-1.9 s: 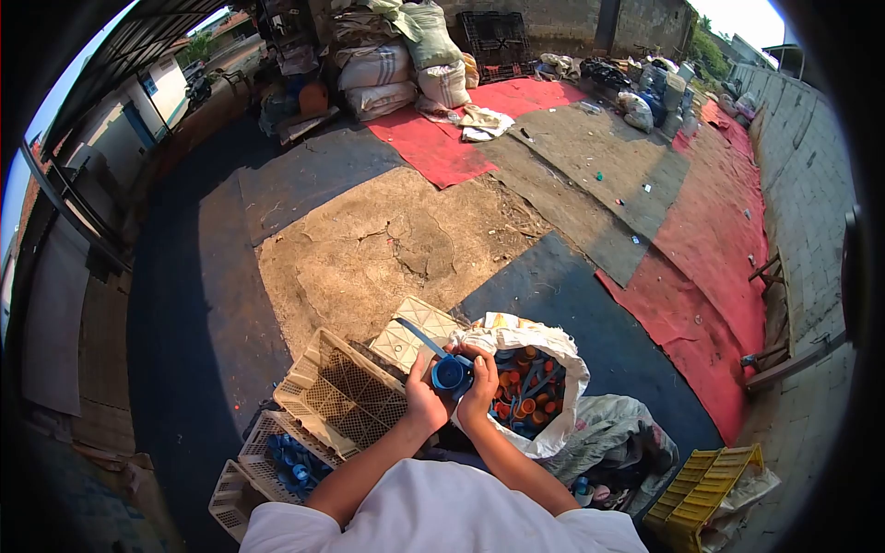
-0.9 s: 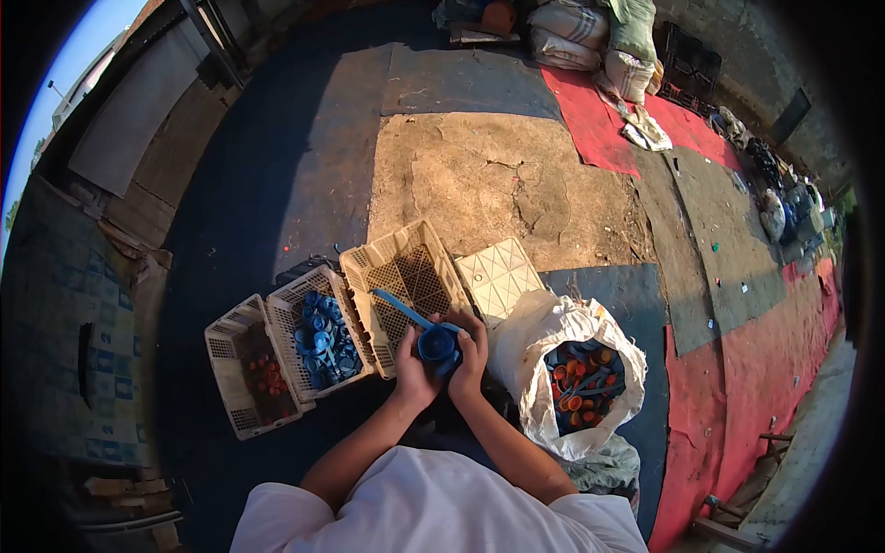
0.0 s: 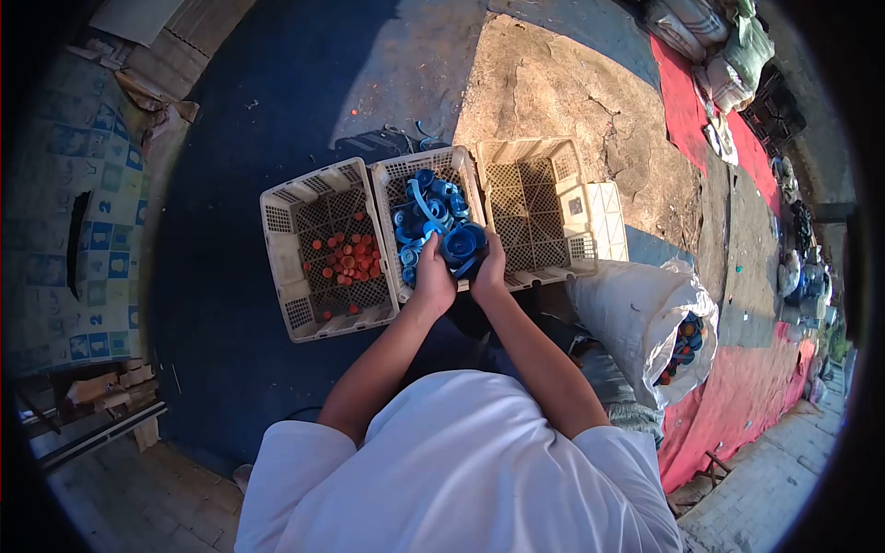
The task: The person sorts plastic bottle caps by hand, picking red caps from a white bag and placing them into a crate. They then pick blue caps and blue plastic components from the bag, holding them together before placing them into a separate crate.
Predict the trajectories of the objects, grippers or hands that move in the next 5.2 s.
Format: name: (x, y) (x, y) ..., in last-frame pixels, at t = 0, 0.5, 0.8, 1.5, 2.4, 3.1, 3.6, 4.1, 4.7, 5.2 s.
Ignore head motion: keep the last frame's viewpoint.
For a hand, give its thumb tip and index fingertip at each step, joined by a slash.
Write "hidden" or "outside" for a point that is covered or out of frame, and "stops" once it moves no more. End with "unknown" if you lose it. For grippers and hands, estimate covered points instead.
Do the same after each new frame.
blue plastic lids with strap: (462, 247) (448, 258) (449, 256) hidden hidden hidden hidden hidden hidden hidden
left hand: (432, 232)/(454, 228) (419, 237)/(440, 236) (420, 237)/(441, 239) (413, 239)/(428, 244) (496, 251)/(499, 233) (585, 282)/(589, 283) (674, 326)/(678, 336) (705, 322)/(699, 322) (712, 305)/(709, 316) (700, 301)/(699, 314)
right hand: (488, 227)/(470, 224) (470, 226)/(456, 227) (477, 225)/(460, 233) (475, 227)/(464, 234) (573, 373)/(582, 361) (651, 364)/(652, 357) (685, 383)/(685, 378) (682, 375)/(683, 372) (682, 334)/(687, 331) (687, 310)/(696, 314)

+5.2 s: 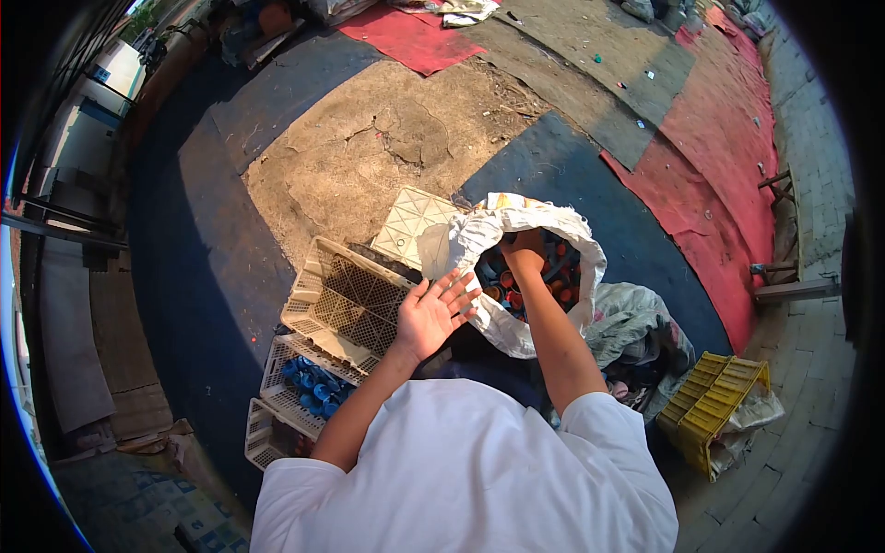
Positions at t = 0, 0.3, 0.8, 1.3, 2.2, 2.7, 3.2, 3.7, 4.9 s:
blue flip-top bottle lid: hidden hidden (538, 269) (523, 279) (489, 288) (459, 283) (456, 281) (462, 281) (459, 302)
blue flip-top lid with strap: hidden hidden hidden hidden hidden (546, 257) (547, 256) (563, 272) (481, 285)
left hand: (425, 278)/(460, 271) (422, 275)/(455, 267) (445, 266)/(475, 262) (490, 272)/(506, 266) (470, 252)/(505, 254) (436, 260)/(470, 245) (432, 258)/(468, 244) (441, 257)/(476, 245) (447, 258)/(481, 255)
right hand: (499, 237)/(520, 219) (496, 237)/(516, 222) (535, 264)/(544, 281) (522, 281)/(523, 290) (479, 322)/(480, 306) (534, 263)/(547, 269) (536, 263)/(543, 268) (564, 270)/(558, 273) (502, 291)/(501, 279)

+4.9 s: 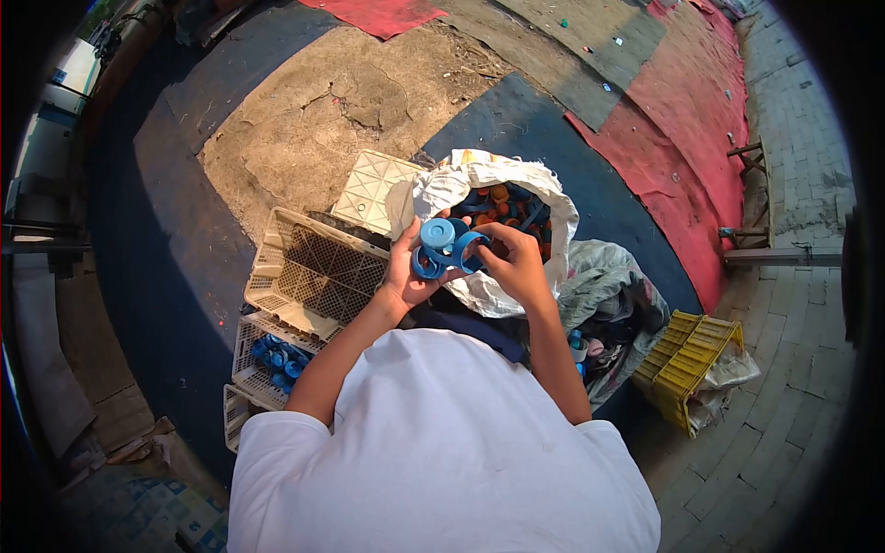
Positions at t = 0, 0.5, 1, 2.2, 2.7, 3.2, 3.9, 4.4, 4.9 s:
blue flip-top bottle lid: (429, 261) (425, 262) (421, 266) (400, 277) (399, 270) (403, 268) (402, 266) (426, 272) (408, 305)
blue flip-top lid with strap: (451, 242) (447, 240) (443, 241) (417, 252) (417, 242) (422, 231) (423, 228) (434, 226) (403, 258)
blue plastic bottle lid: hidden hidden hidden hidden (490, 207) (416, 255) (413, 256) (434, 258) (416, 291)
left hand: (414, 216)/(450, 210) (414, 222)/(444, 211) (412, 228)/(439, 211) (381, 244)/(408, 222) (381, 233)/(407, 213) (384, 221)/(422, 207) (383, 216)/(411, 199) (393, 217)/(419, 191) (365, 261)/(385, 233)
right hand: (475, 247)/(472, 234) (466, 247)/(472, 223) (503, 214)/(504, 210) (457, 199)/(482, 183) (494, 215)/(491, 215) (428, 276)/(426, 234) (465, 229)/(470, 204) (472, 226)/(460, 193) (440, 253)/(425, 222)

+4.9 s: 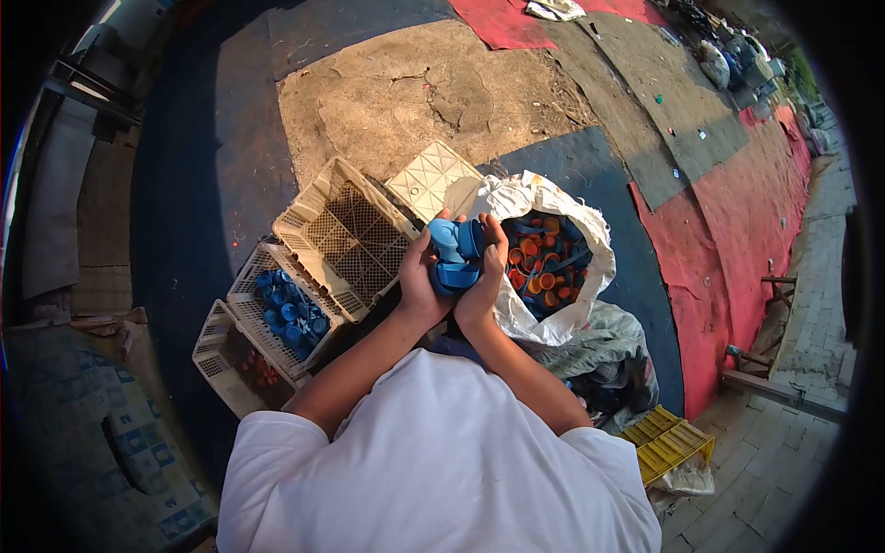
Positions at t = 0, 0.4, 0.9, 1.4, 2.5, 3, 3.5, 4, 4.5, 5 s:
blue flip-top bottle lid: (444, 285) (389, 319) (297, 334) (261, 347) hidden hidden hidden hidden hidden hidden
blue flip-top lid with strap: (456, 241) (391, 276) (291, 300) (251, 327) hidden hidden hidden hidden hidden hidden
blue plastic bottle lid: (456, 275) (394, 308) (298, 322) (259, 338) hidden hidden hidden hidden hidden hidden
left hand: (422, 228)/(448, 212) (356, 275)/(384, 260) (272, 301)/(290, 286) (237, 329)/(247, 318) (238, 334)/(259, 328) (263, 337)/(264, 330) (306, 300)/(309, 290) (417, 269)/(432, 267) (445, 259)/(461, 258) (438, 237)/(454, 236)
right hand: (495, 248)/(488, 217) (418, 273)/(418, 246) (293, 297)/(307, 272) (246, 316)/(264, 299) (257, 307)/(273, 303) (307, 311)/(312, 314) (384, 307)/(386, 303) (519, 319)/(521, 310) (534, 266)/(539, 254) (511, 250)/(513, 236)

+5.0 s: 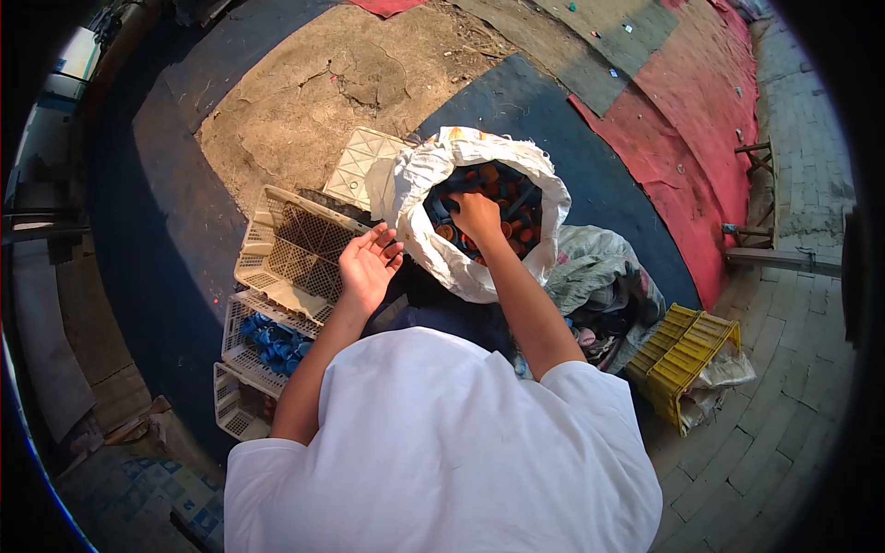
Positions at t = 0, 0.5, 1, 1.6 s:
left hand: (366, 235)/(383, 226) (372, 220)/(389, 214) (374, 215)/(390, 211) (395, 192)/(415, 186)

